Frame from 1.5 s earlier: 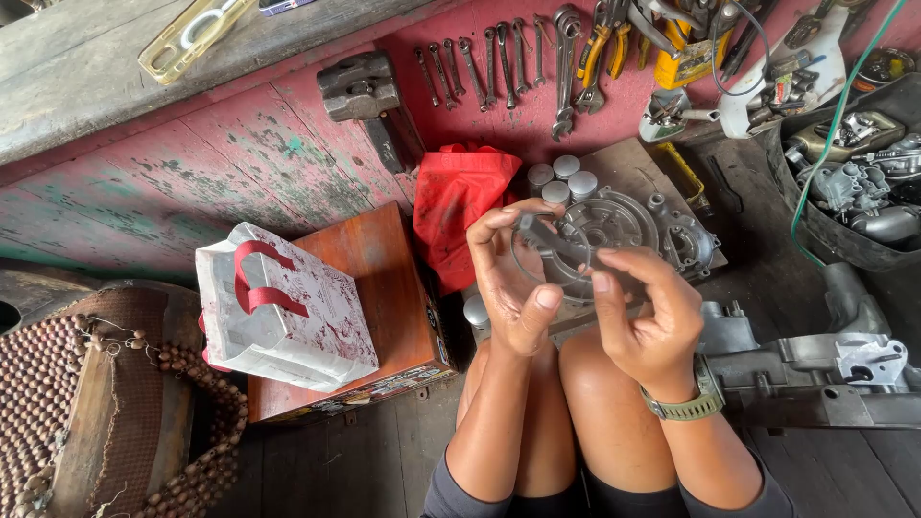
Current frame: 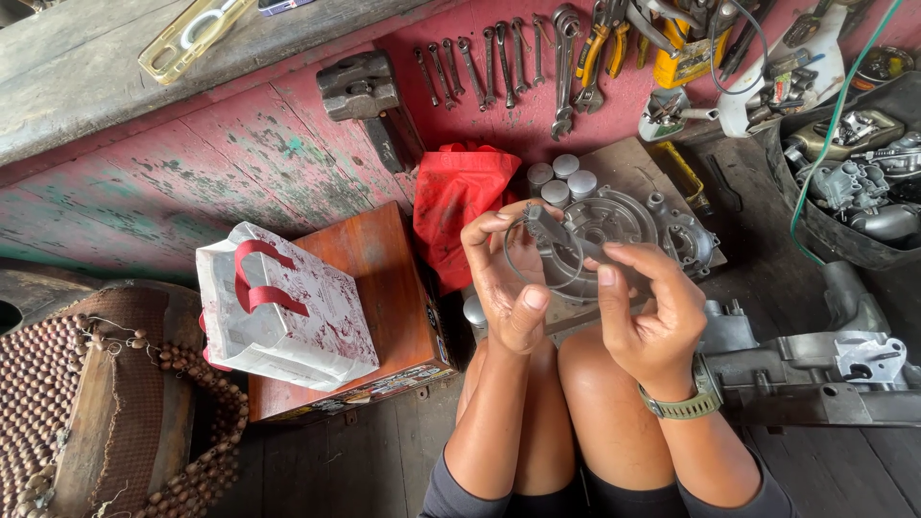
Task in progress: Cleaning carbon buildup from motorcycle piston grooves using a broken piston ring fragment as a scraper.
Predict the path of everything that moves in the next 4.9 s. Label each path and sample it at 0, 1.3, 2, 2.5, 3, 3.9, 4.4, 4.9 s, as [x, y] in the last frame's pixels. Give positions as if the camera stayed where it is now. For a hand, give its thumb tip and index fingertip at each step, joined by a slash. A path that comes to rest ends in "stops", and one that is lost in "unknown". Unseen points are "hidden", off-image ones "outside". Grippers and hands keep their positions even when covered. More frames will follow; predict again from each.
flat dark metal scraper strip: [567, 240] [568, 242] [562, 252] [556, 263] [562, 253] [565, 248] [557, 261] [556, 263]
left hand: [552, 297]/[508, 224] [539, 298]/[514, 217] [535, 293]/[519, 215] [519, 297]/[522, 217] [513, 296]/[525, 215] [511, 292]/[524, 211] [511, 289]/[533, 211] [511, 289]/[533, 210]
right hand: [609, 262]/[606, 250] [604, 262]/[600, 248] [604, 267]/[595, 254] [593, 277]/[592, 266] [601, 271]/[597, 260] [605, 267]/[600, 256] [601, 275]/[594, 262] [589, 277]/[588, 265]

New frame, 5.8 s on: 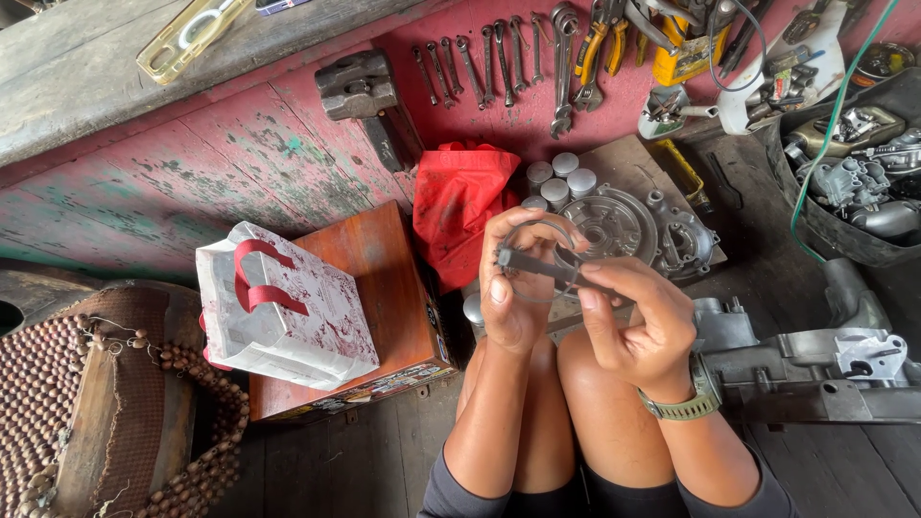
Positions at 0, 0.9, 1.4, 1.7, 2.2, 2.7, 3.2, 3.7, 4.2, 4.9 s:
flat dark metal scraper strip: [548, 270] [550, 269] [557, 251] [561, 246] [553, 257] [561, 250] [561, 248] [557, 256] [562, 252] [554, 265]
left hand: [497, 284]/[535, 207] [495, 279]/[539, 205] [496, 277]/[537, 203] [497, 277]/[531, 202] [509, 287]/[537, 199] [506, 284]/[542, 201] [502, 282]/[538, 199] [516, 291]/[540, 196] [518, 287]/[541, 199] [503, 280]/[536, 196]
right hand: [583, 280]/[582, 268] [584, 279]/[583, 266] [595, 266]/[588, 256] [598, 265]/[593, 250] [588, 272]/[587, 260] [600, 270]/[594, 255] [598, 268]/[593, 251] [593, 272]/[591, 257] [599, 268]/[595, 254] [587, 277]/[588, 262]

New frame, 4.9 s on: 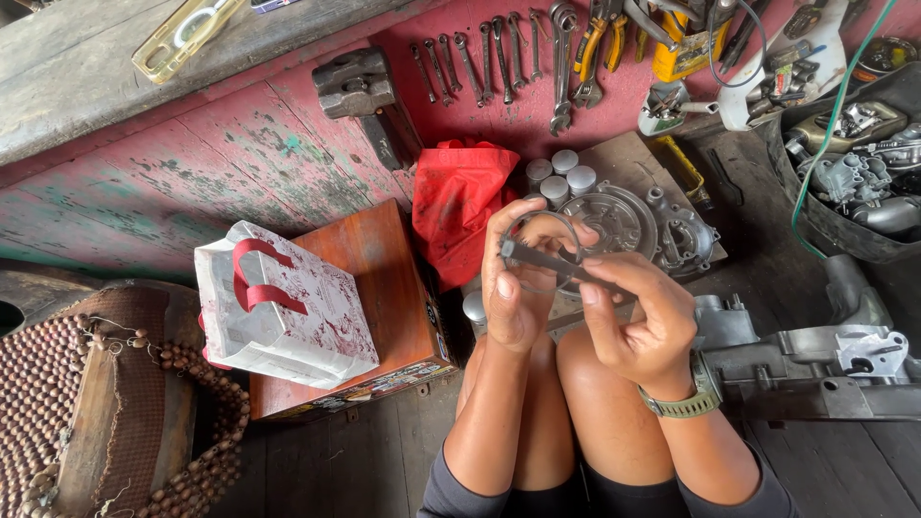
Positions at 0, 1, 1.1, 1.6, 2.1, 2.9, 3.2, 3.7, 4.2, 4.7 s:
flat dark metal scraper strip: [553, 265] [553, 261] [561, 248] [553, 262] [561, 251] [554, 260] [554, 261] [566, 247] [558, 256] [565, 246]
right hand: [586, 277]/[587, 262] [590, 274]/[588, 260] [600, 267]/[596, 254] [589, 276]/[590, 262] [594, 267]/[592, 253] [595, 273]/[591, 259] [592, 273]/[590, 260] [605, 264]/[600, 251] [595, 271]/[593, 257] [602, 265]/[600, 251]

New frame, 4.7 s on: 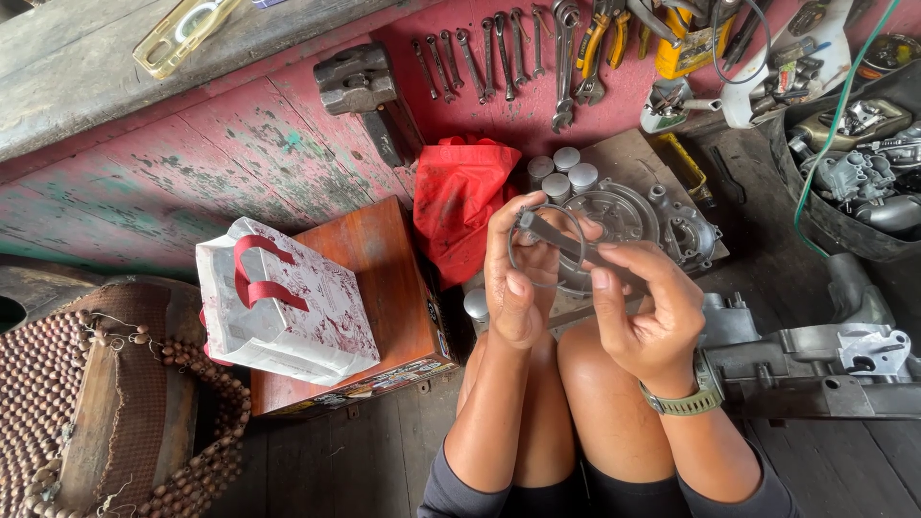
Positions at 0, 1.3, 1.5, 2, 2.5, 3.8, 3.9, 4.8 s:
left hand: [513, 281]/[537, 192] [538, 294]/[548, 191] [528, 293]/[547, 191] [545, 302]/[533, 191] [528, 289]/[552, 192] [506, 274]/[546, 193] [506, 271]/[535, 191] [511, 276]/[546, 191]

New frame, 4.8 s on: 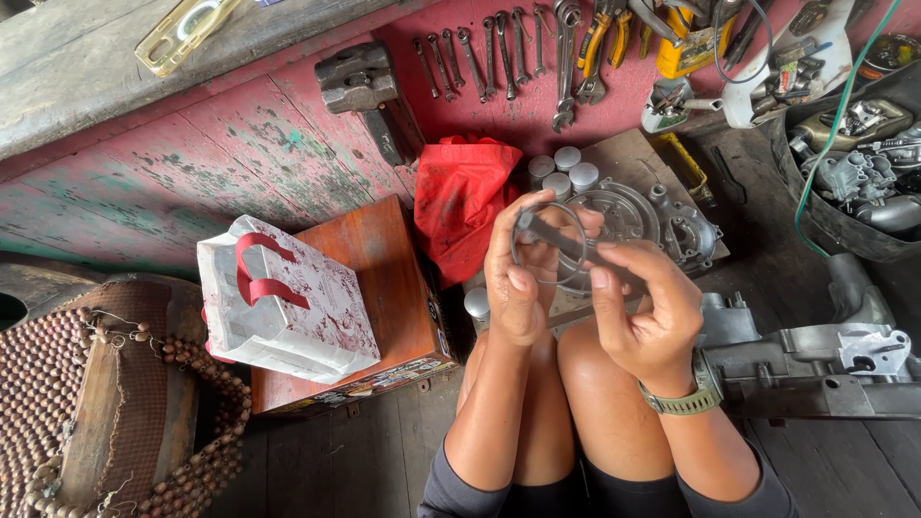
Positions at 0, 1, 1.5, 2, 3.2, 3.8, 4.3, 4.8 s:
flat dark metal scraper strip: [566, 243] [565, 243] [554, 265] [554, 264] [555, 267] [556, 262] [561, 253] [555, 266]
left hand: [512, 274]/[547, 189] [498, 266]/[560, 195] [488, 267]/[560, 198] [486, 262]/[559, 198] [488, 269]/[561, 200] [489, 269]/[559, 201] [496, 272]/[558, 199] [488, 269]/[551, 191]
right hand: [601, 260]/[599, 245] [601, 260]/[596, 245] [590, 275]/[588, 260] [590, 275]/[585, 260] [592, 274]/[587, 260] [597, 270]/[590, 259] [598, 267]/[591, 253] [590, 273]/[586, 262]

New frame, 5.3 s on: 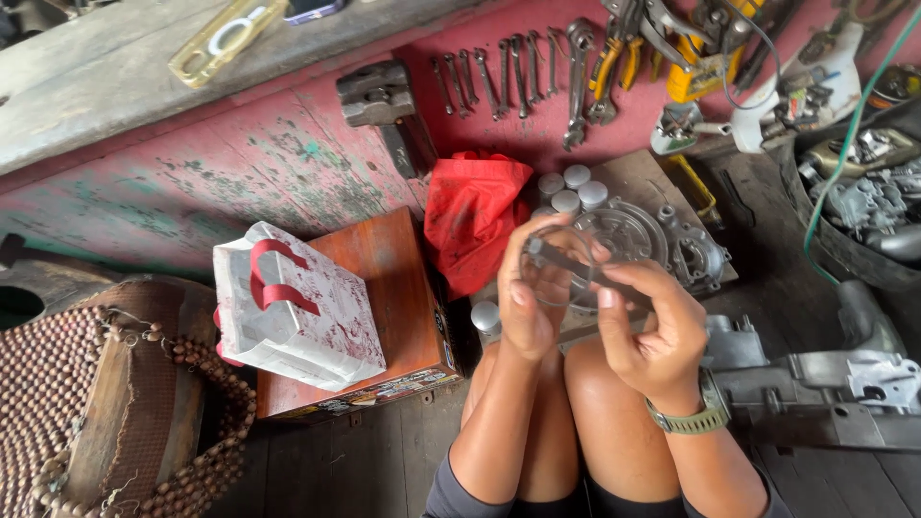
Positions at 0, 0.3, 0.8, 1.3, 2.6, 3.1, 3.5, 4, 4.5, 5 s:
thin metal piston ring: [557, 266] [543, 264] [537, 258] [555, 262] [543, 257] [544, 258] [546, 254] [550, 253] [554, 264] [553, 269]
flat dark metal scraper strip: [573, 266] [569, 264] [556, 283] [575, 262] [559, 278] [568, 258] [560, 277] [569, 267] [575, 261] [566, 288]
left hand: [511, 284]/[565, 212] [499, 289]/[546, 209] [493, 282]/[545, 206] [519, 288]/[558, 207] [501, 280]/[539, 205] [517, 284]/[539, 207] [519, 281]/[539, 204] [528, 283]/[544, 203] [528, 290]/[566, 214] [527, 294]/[548, 223]
right hand: [607, 280]/[601, 270] [599, 279]/[592, 265] [588, 294]/[586, 281] [609, 281]/[604, 269] [595, 290]/[586, 276] [600, 280]/[595, 262] [589, 293]/[584, 279] [599, 292]/[594, 269] [603, 285]/[603, 268] [592, 308]/[589, 291]

